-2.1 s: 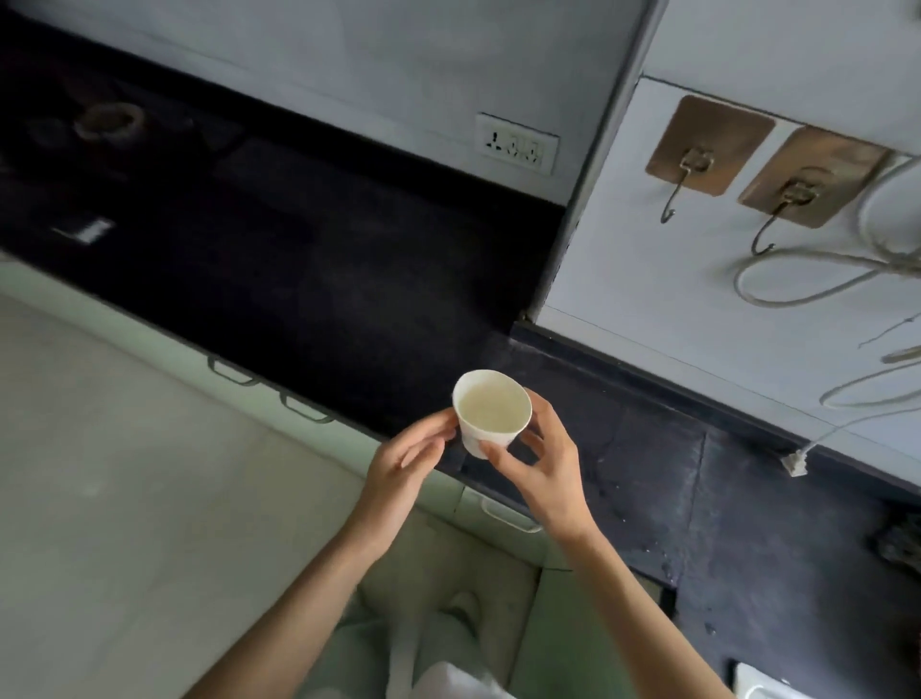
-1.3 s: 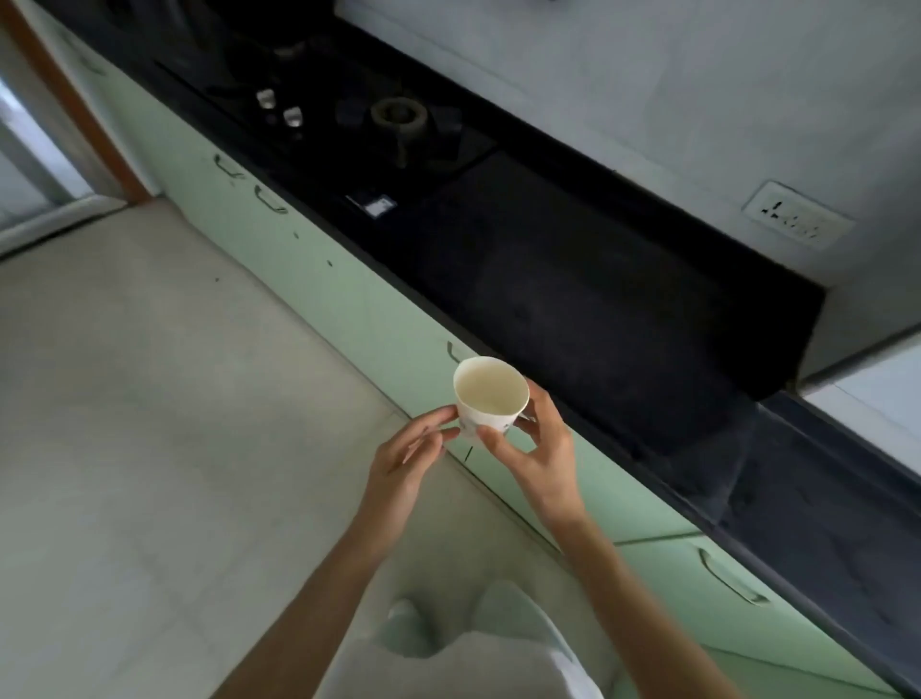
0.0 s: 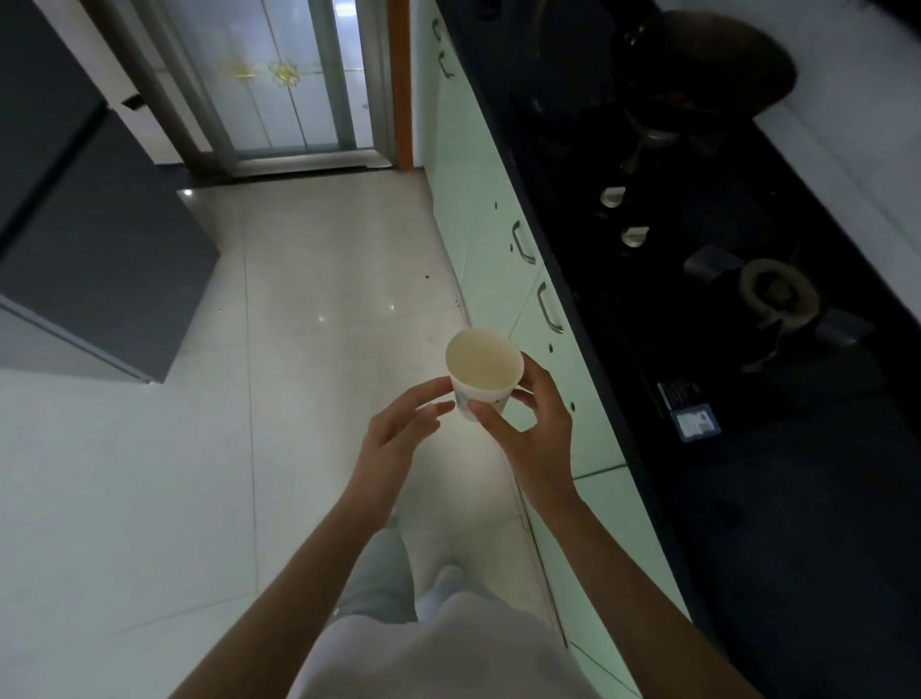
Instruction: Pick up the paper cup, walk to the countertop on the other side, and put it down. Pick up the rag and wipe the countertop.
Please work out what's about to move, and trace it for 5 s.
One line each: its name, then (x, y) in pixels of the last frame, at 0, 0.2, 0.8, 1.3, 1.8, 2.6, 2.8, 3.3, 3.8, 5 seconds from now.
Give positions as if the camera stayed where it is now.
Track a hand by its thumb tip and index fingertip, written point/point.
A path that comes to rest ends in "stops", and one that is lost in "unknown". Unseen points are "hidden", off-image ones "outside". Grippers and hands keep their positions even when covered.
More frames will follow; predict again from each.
white paper cup: (484, 370) (457, 293) (431, 126) (442, 12) outside outside outside outside stops
left hand: (433, 406)/(456, 380) (411, 320)/(429, 301) (389, 143)/(408, 132) (411, 26)/(427, 20) outside outside outside (483, 4)/outside outside (449, 44)/(467, 44)
right hand: (473, 400)/(504, 353) (445, 314)/(475, 279) (417, 134)/(450, 118) (432, 11)/(459, 2) outside outside outside (493, 3)/(518, 0) (495, 8)/(520, 5) (463, 90)/(482, 93)

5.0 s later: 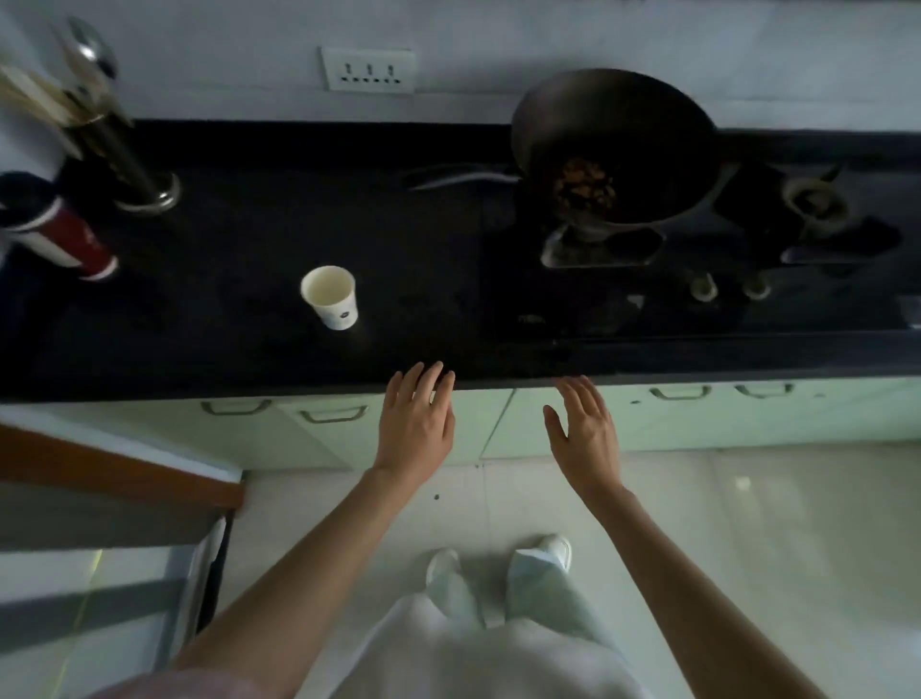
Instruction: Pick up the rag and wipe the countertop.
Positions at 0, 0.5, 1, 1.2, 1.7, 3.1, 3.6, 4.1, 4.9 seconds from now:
left hand: (440, 410)/(444, 380) (679, 451)/(676, 429) outside outside outside outside outside outside outside
right hand: (549, 412)/(558, 386) (782, 500)/(792, 481) outside outside outside outside outside outside outside

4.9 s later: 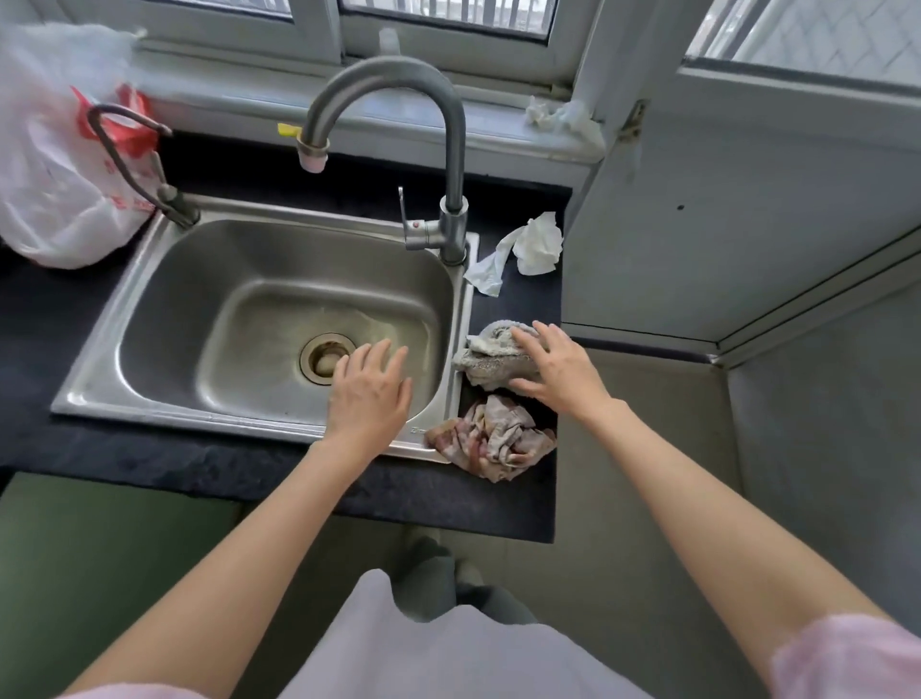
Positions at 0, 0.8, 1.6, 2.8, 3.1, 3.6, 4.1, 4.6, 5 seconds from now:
off-white rag: (501, 356) (513, 353) (298, 501) outside outside outside outside outside outside
left hand: (403, 383)/(396, 353) (389, 407)/(385, 376) (186, 642)/(162, 603) outside outside outside outside outside outside
right hand: (512, 384)/(516, 330) (520, 373)/(531, 333) (337, 515)/(312, 454) outside outside outside outside outside outside

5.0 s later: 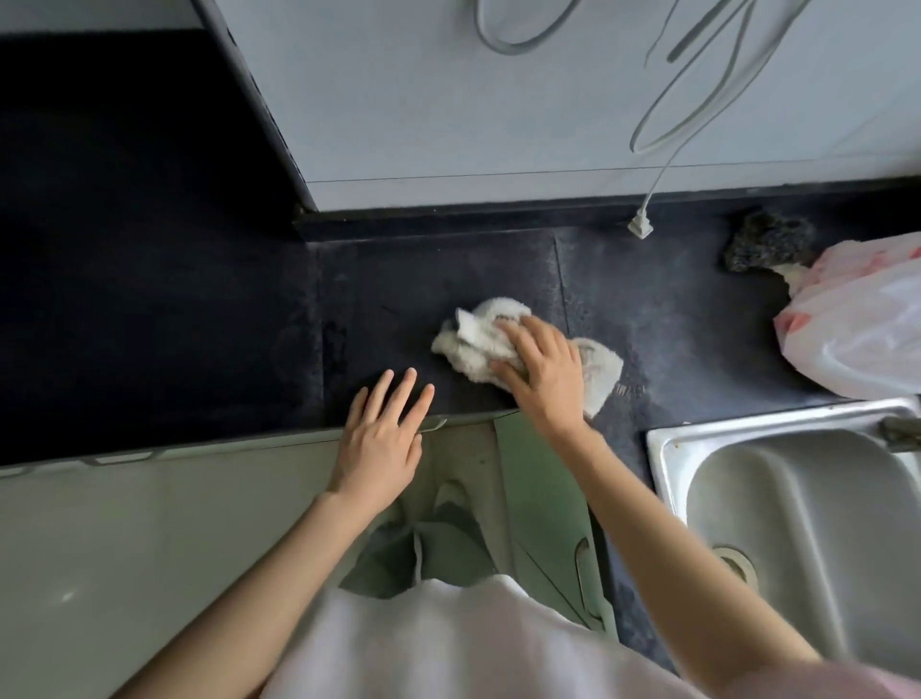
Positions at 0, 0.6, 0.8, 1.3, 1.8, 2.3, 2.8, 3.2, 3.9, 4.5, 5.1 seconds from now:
off-white rag: (515, 352) (494, 361) (472, 282) (490, 323) (450, 345) (383, 382) (427, 316) (390, 276) (361, 300) (354, 292) (362, 336)
left hand: (412, 438)/(422, 388) (414, 441)/(423, 391) (415, 441)/(421, 393) (328, 423)/(324, 384) (274, 431)/(275, 401) (273, 433)/(277, 398) stops
right hand: (495, 357)/(504, 323) (475, 365)/(481, 331) (457, 281)/(466, 252) (473, 323)/(483, 292) (441, 345)/(449, 312) (382, 396)/(394, 359) (414, 321)/(424, 288) (376, 276)/(383, 245) (331, 305)/(347, 279) (319, 311)/(339, 272) (332, 354)/(341, 316)

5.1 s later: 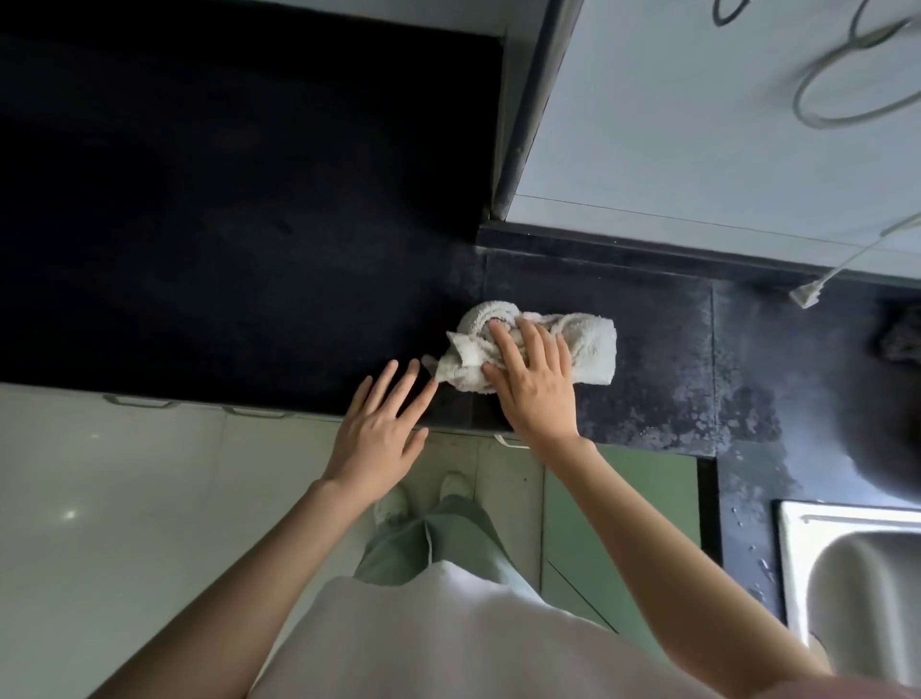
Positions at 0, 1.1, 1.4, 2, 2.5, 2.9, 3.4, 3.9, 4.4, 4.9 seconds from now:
off-white rag: (522, 349) (606, 404) (597, 409) (641, 407) (590, 383) (586, 354) (629, 321) (635, 305) (623, 318) (666, 384)
right hand: (492, 360)/(503, 324) (567, 398)/(586, 375) (567, 405)/(583, 373) (614, 400)/(634, 372) (561, 383)/(573, 350) (543, 352)/(559, 327) (588, 307)/(610, 284) (609, 306)/(614, 277) (597, 323)/(594, 291) (640, 381)/(645, 350)

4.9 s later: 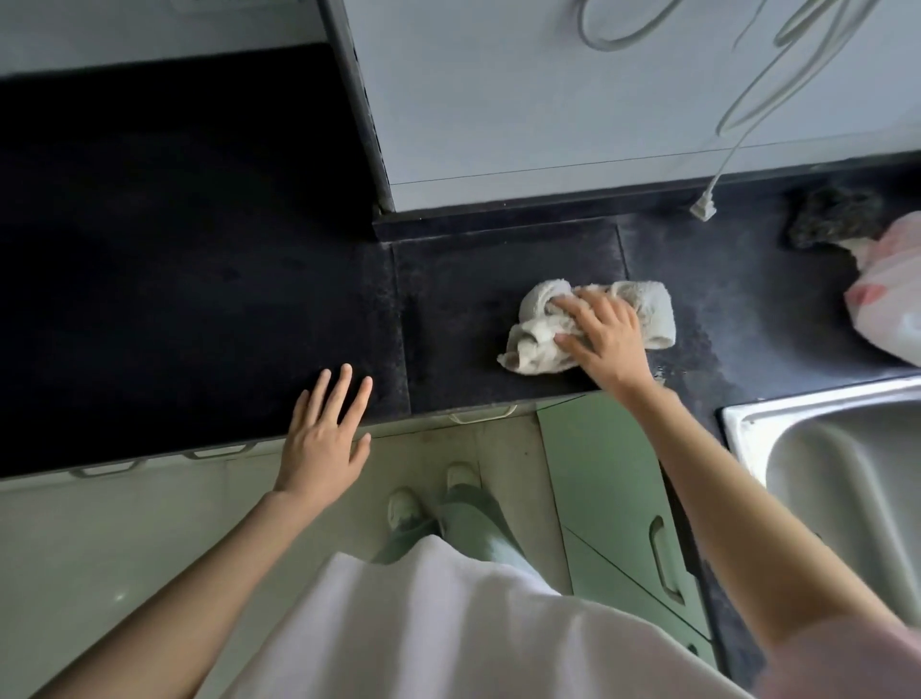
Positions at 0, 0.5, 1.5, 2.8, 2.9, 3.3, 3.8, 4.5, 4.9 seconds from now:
off-white rag: (586, 326) (587, 339) (424, 276) (336, 380) (334, 378) (332, 299) (299, 226) (281, 238) (352, 315)
left hand: (365, 435)/(363, 383) (362, 442)/(363, 383) (372, 433)/(362, 381) (209, 399)/(223, 368) (208, 400)/(224, 368) (208, 397)/(224, 366) stops
right hand: (559, 329)/(561, 299) (556, 352)/(564, 320) (395, 292)/(400, 263) (306, 392)/(318, 358) (302, 388)/(315, 355) (298, 313)/(317, 281) (272, 226)/(290, 195) (252, 251)/(265, 222) (319, 321)/(338, 292)

